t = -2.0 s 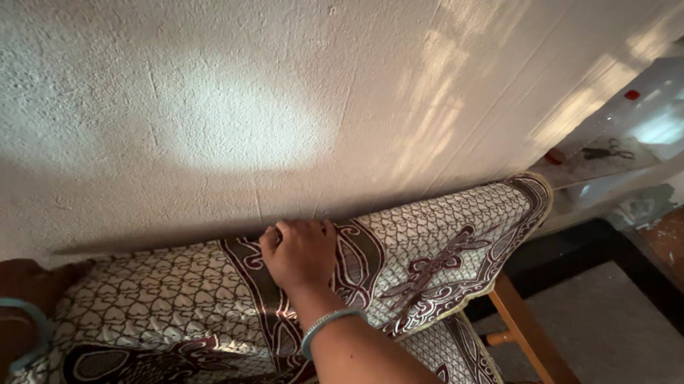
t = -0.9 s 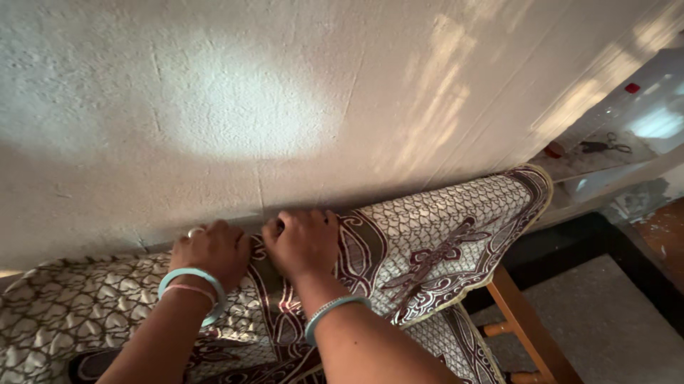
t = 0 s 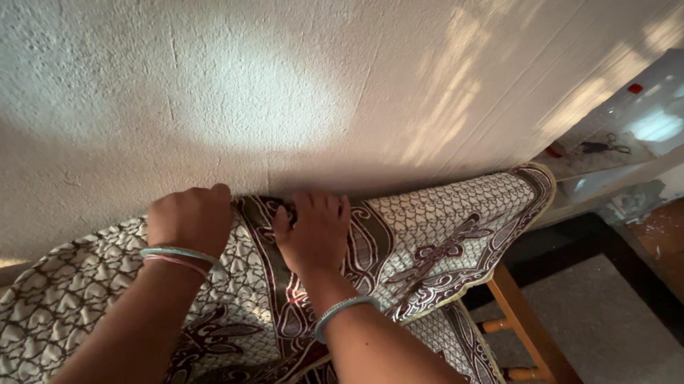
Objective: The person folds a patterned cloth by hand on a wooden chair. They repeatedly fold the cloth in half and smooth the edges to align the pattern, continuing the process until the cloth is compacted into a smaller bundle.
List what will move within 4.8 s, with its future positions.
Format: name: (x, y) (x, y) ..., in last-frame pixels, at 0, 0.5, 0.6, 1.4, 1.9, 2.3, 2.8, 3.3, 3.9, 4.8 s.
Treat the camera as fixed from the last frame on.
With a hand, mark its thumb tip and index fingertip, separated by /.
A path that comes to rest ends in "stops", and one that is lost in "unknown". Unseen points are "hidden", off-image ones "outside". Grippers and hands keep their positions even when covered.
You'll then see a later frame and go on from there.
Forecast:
white and maroon patterned cloth: (310, 288) (297, 287) (297, 288) (296, 283) (292, 283) (300, 284) (321, 278) (295, 278) (291, 290) (297, 283)
left hand: (218, 208)/(210, 211) (237, 225)/(222, 229) (247, 227)/(225, 224) (260, 226)/(256, 223) (259, 267)/(219, 218) (270, 274)/(235, 226) (251, 258)/(237, 224) (171, 303)/(150, 228) (147, 302)/(128, 234) (43, 305)/(49, 293)
right hand: (281, 210)/(298, 198) (268, 209)/(281, 208) (268, 209)/(282, 209) (274, 205)/(281, 210) (273, 205)/(285, 202) (257, 200)/(264, 203) (211, 211)/(231, 182) (193, 212)/(213, 211) (138, 232)/(162, 231) (151, 226)/(165, 235)

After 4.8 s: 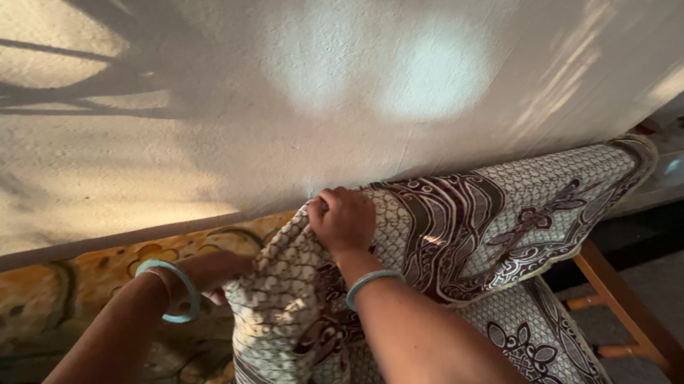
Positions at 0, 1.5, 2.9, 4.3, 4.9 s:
white and maroon patterned cloth: (433, 242) (431, 242) (438, 239) (414, 252) (432, 251)
left hand: (261, 253)/(252, 251) (258, 214)/(249, 205) (287, 215)/(276, 218) (388, 216)/(378, 202) (395, 217)/(375, 191)
right hand: (319, 200)/(326, 208) (318, 204)/(322, 195) (289, 202)/(305, 211) (387, 184)/(400, 196) (413, 187)/(418, 186)

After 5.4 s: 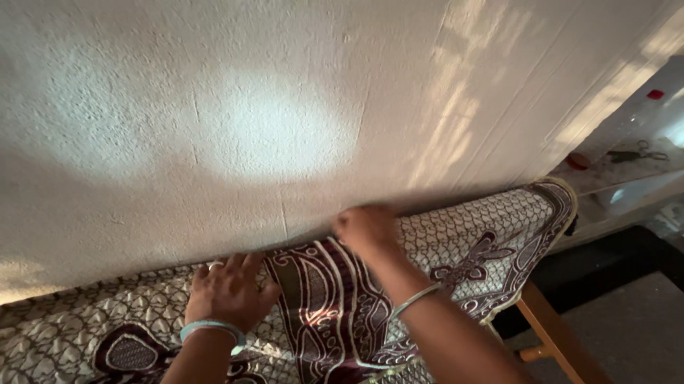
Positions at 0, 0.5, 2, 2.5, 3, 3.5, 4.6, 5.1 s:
white and maroon patterned cloth: (318, 313) (322, 318) (317, 309) (320, 308) (318, 311) (314, 308) (329, 303) (329, 299)
left hand: (269, 283)/(253, 252) (269, 284)/(254, 250) (274, 279)/(258, 245) (283, 271)/(257, 242) (283, 269)/(256, 239) (253, 272)/(242, 264) (209, 248)/(201, 252) (186, 278)/(159, 276)
right hand: (332, 219)/(352, 240) (319, 229)/(338, 243) (272, 240)/(296, 236) (268, 243)/(281, 250) (261, 234)/(282, 247) (258, 241)/(279, 246) (217, 242)/(242, 261) (221, 242)/(242, 261)

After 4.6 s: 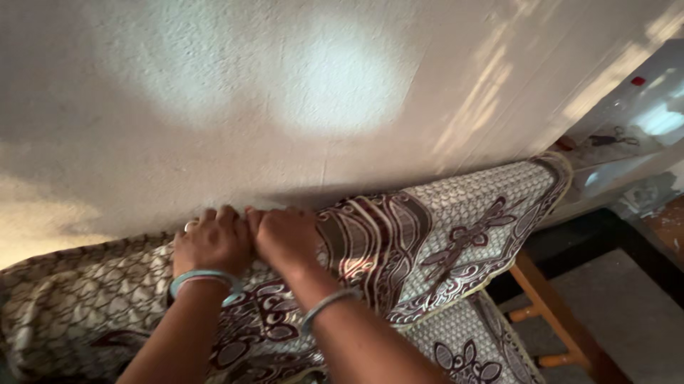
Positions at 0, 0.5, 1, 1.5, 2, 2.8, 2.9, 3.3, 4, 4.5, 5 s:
white and maroon patterned cloth: (355, 269) (355, 265) (348, 269) (321, 275) (319, 272) (309, 283) (312, 280) (303, 286) (261, 308) (217, 332) (256, 306)
left hand: (240, 213)/(227, 219) (217, 241)/(185, 241) (176, 222)/(170, 221) (135, 257)/(117, 259) (106, 249)/(113, 236) (28, 265)/(6, 278) (28, 266)/(7, 277) (33, 264)/(17, 274) outside outside outside
right hand: (246, 208)/(266, 229) (250, 208)/(267, 229) (190, 236)/(201, 235) (190, 223)/(211, 232) (154, 231)/(174, 243) (100, 254)/(134, 248) (58, 273)/(99, 259) (14, 282)/(42, 265) (17, 281)/(43, 264) (22, 283)/(56, 260) (36, 278)/(72, 264)

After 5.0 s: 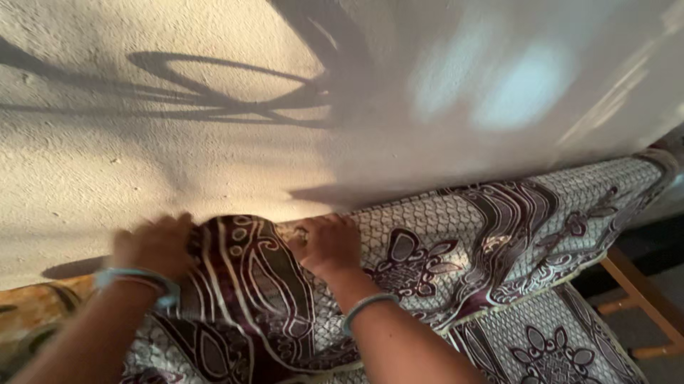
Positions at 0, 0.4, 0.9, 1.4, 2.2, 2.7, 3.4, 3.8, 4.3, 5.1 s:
white and maroon patterned cloth: (444, 261) (432, 259) (434, 260) (432, 264) (420, 263) (391, 269) (396, 264) (398, 265) (422, 259) (463, 253)
left hand: (186, 252)/(176, 228) (266, 223)/(248, 216) (271, 225)/(259, 223) (296, 236)/(295, 234) (301, 233)/(298, 229) (289, 235)/(276, 238) (285, 240)/(274, 240) (324, 222)/(301, 228) (378, 213)/(362, 210) (384, 208)/(368, 213)
right hand: (296, 235)/(303, 230) (297, 234)/(304, 228) (301, 232)/(309, 224) (305, 231)/(307, 233) (304, 227)/(308, 228) (323, 219)/(331, 228) (353, 218)/(370, 229) (368, 211)/(377, 209) (385, 208)/(385, 205) (389, 201)/(396, 221)

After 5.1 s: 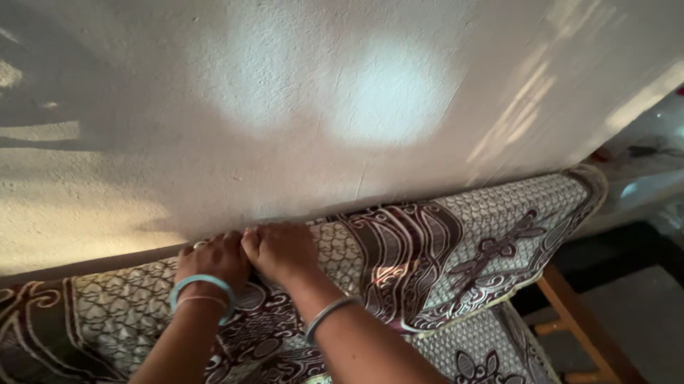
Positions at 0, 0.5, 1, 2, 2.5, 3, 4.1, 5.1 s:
white and maroon patterned cloth: (347, 288) (350, 279) (356, 282) (369, 277) (377, 274) (376, 275) (395, 269) (402, 266)
left hand: (248, 237)/(237, 241) (245, 245)/(235, 244) (300, 238)/(275, 230) (315, 243)/(298, 229) (318, 241)/(298, 227) (361, 233)/(326, 222) (378, 234)/(350, 215) (380, 222)/(350, 214)
right hand: (248, 230)/(267, 250) (274, 229)/(308, 245) (310, 217)/(325, 222) (329, 217)/(338, 218) (363, 213)/(378, 207) (367, 205)/(376, 209) (388, 207)/(398, 207) (396, 199)/(404, 196)

